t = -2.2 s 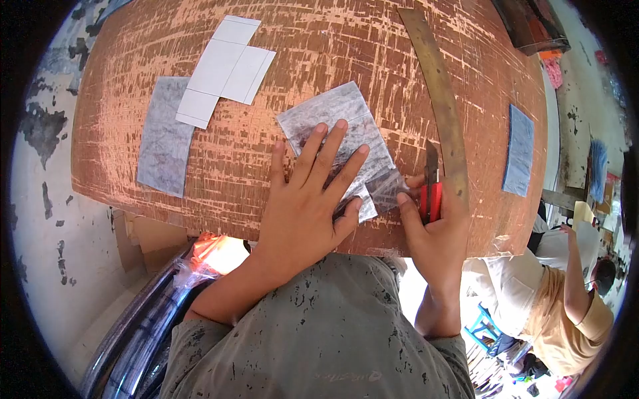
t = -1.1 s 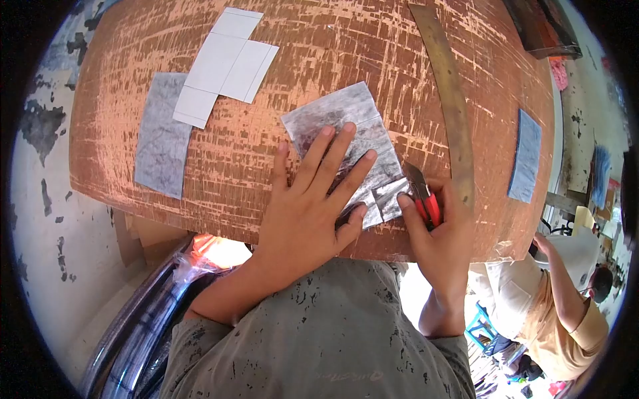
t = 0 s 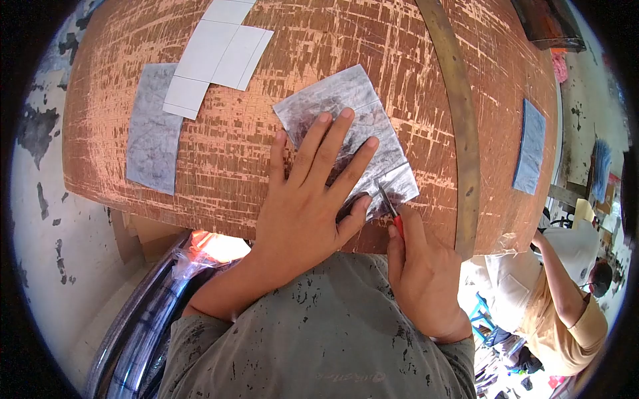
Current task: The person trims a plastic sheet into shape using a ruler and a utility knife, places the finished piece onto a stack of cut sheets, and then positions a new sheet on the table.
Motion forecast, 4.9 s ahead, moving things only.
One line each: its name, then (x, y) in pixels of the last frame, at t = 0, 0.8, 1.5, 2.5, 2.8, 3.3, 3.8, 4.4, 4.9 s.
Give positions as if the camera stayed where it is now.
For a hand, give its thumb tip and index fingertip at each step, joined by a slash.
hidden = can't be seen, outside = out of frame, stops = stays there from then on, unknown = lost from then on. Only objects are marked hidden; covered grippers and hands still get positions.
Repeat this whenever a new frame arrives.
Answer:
red utility knife: (394, 216) (390, 211) (406, 222) (404, 234) (431, 211) (439, 185) (455, 192) (405, 224) (401, 225)
large translucent gray plastic sheet: (347, 143) (349, 141) (346, 140) (347, 140) (348, 140) (352, 145) (357, 151) (377, 164) (377, 164)
right hand: (394, 232)/(399, 220) (394, 228)/(401, 223) (402, 235)/(415, 212) (395, 236)/(399, 219) (399, 219)/(414, 196) (415, 198)/(424, 193) (444, 208)/(455, 189) (410, 233)/(413, 217) (414, 237)/(410, 214)

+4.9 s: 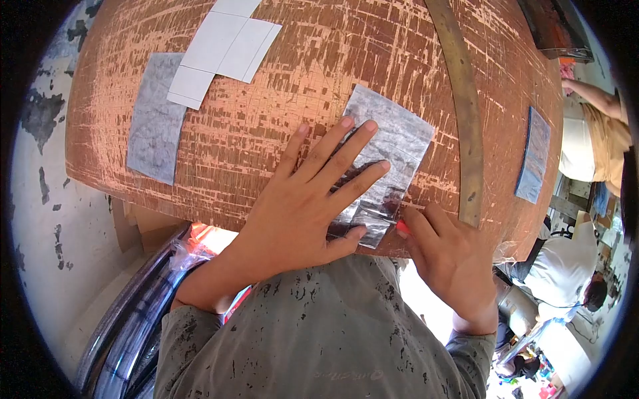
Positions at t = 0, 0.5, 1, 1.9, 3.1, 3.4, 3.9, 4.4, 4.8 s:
red utility knife: (400, 226) (393, 226) (415, 241) (468, 281) (485, 267) (477, 275) (449, 291) (425, 287) (425, 287)
long brass ruler: (467, 113) (467, 113) (467, 113) (467, 113) (463, 138) (461, 144) (422, 148) (367, 159) (368, 160)
large translucent gray plastic sheet: (379, 164) (375, 163) (375, 163) (376, 158) (397, 150) (400, 141) (389, 144) (410, 130) (410, 130)
small translucent plastic offcut: hidden (368, 227) (372, 229) (457, 267) hidden hidden hidden hidden hidden
left hand: (355, 232)/(385, 167) (353, 231)/(382, 163) (359, 234)/(385, 164) (371, 204)/(358, 142) (367, 200)/(383, 160) (375, 210)/(381, 159) (384, 211)/(388, 144) (387, 223)/(391, 146) (387, 223)/(391, 147)
right hand: (413, 240)/(410, 216) (412, 242)/(409, 226) (393, 253)/(410, 222) (447, 284)/(460, 269) (458, 270)/(490, 253) (443, 285)/(459, 276) (423, 303)/(427, 293) (399, 300)/(403, 281) (401, 303)/(406, 281)

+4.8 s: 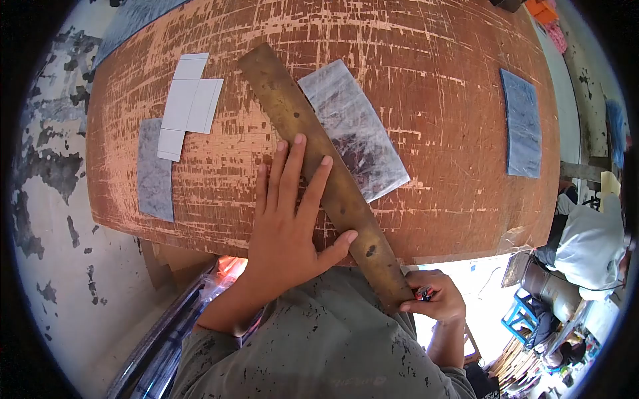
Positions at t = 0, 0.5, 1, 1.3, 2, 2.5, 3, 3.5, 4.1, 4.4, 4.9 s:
red utility knife: (423, 293) (422, 295) (420, 296) (420, 296) (422, 297) (421, 299) (444, 293) (377, 208) (375, 210) (373, 210) (389, 241)
right hand: (399, 312)/(402, 289) (396, 313)/(403, 295) (396, 315)/(399, 296) (397, 314)/(402, 294) (399, 314)/(407, 300) (398, 319)/(406, 301) (424, 304)/(423, 281) (375, 227)/(389, 221) (373, 230)/(386, 225) (373, 232)/(386, 227) (385, 260)/(402, 260)

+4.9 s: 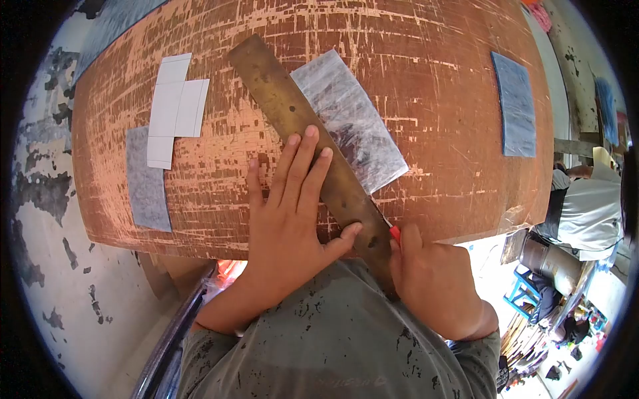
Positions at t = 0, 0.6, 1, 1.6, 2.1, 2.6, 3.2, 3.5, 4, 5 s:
red utility knife: (393, 230) (380, 201) (376, 200) (404, 231) (378, 200) (386, 220) (423, 194) (399, 160) (406, 131) (397, 206)
long brass ruler: (327, 167) (327, 167) (327, 167) (329, 167) (330, 167) (329, 167) (321, 177) (314, 183) (288, 189) (263, 177)
large translucent gray plastic sheet: (346, 127) (346, 127) (346, 127) (346, 127) (346, 127) (346, 127) (346, 127) (334, 135) (330, 133) (362, 137)
white T-shaped paper template: (175, 109) (175, 109) (175, 109) (175, 109) (175, 109) (175, 109) (175, 109) (175, 109) (165, 112) (157, 91)
right hand: (392, 250)/(409, 248) (379, 222)/(395, 218) (377, 221)/(390, 216) (397, 245)/(413, 241) (378, 219)/(390, 213) (386, 241)/(403, 237) (391, 210)/(421, 197) (369, 179)/(398, 160) (384, 153)/(407, 130) (397, 227)/(403, 208)

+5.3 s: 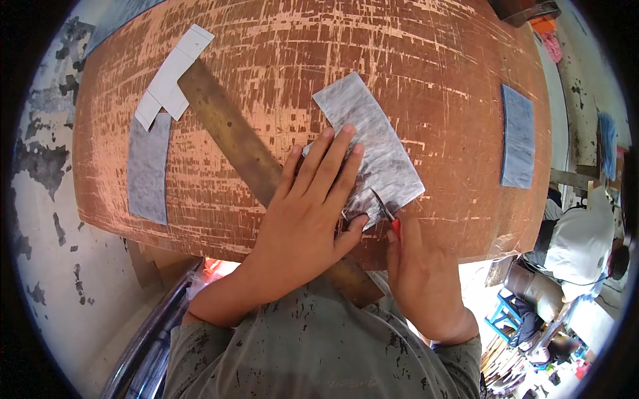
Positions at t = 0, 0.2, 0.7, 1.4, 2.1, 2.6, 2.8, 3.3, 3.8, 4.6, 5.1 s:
red utility knife: (393, 222) (395, 221) (392, 220) (394, 222) (405, 244) (398, 221) (396, 221) (396, 220) (393, 218) (411, 245) (395, 220)
right hand: (390, 241)/(397, 227) (391, 239)/(399, 229) (394, 240)/(401, 227) (398, 242)/(406, 232) (402, 257)/(412, 253) (397, 232)/(407, 225) (395, 234)/(404, 227) (394, 232)/(402, 224) (394, 235)/(402, 228) (412, 260)/(422, 256) (393, 231)/(402, 219)

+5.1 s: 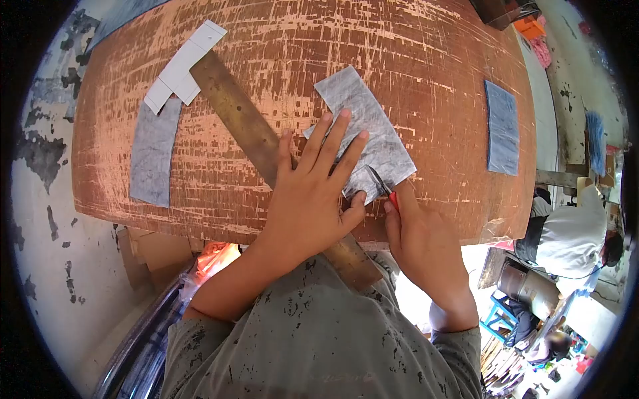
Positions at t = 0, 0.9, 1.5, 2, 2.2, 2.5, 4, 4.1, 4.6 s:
red utility knife: (391, 197) (399, 212) (433, 187) (421, 169) (422, 169) (424, 169) (490, 153) (501, 156) (542, 111)
large translucent gray plastic sheet: (364, 137) (363, 136) (364, 141) (363, 131) (362, 131) (356, 131) (385, 138) (398, 122) (385, 56)
small translucent plastic offcut: hidden hidden hidden (354, 169) (350, 164) (307, 193) hidden hidden hidden
left hand: (355, 195)/(364, 133) (354, 195)/(362, 133) (365, 219)/(358, 170) (340, 172)/(336, 160) (331, 159)/(329, 155) (288, 180)/(293, 170) (412, 313)/(424, 291) (364, 257)/(366, 230) (312, 133)/(316, 76)
right hand: (390, 206)/(398, 196) (399, 225)/(407, 217) (417, 194)/(431, 175) (408, 182)/(419, 164) (407, 182)/(420, 165) (398, 185)/(421, 162) (461, 141)/(465, 124) (476, 140)/(479, 122) (509, 83)/(510, 58)

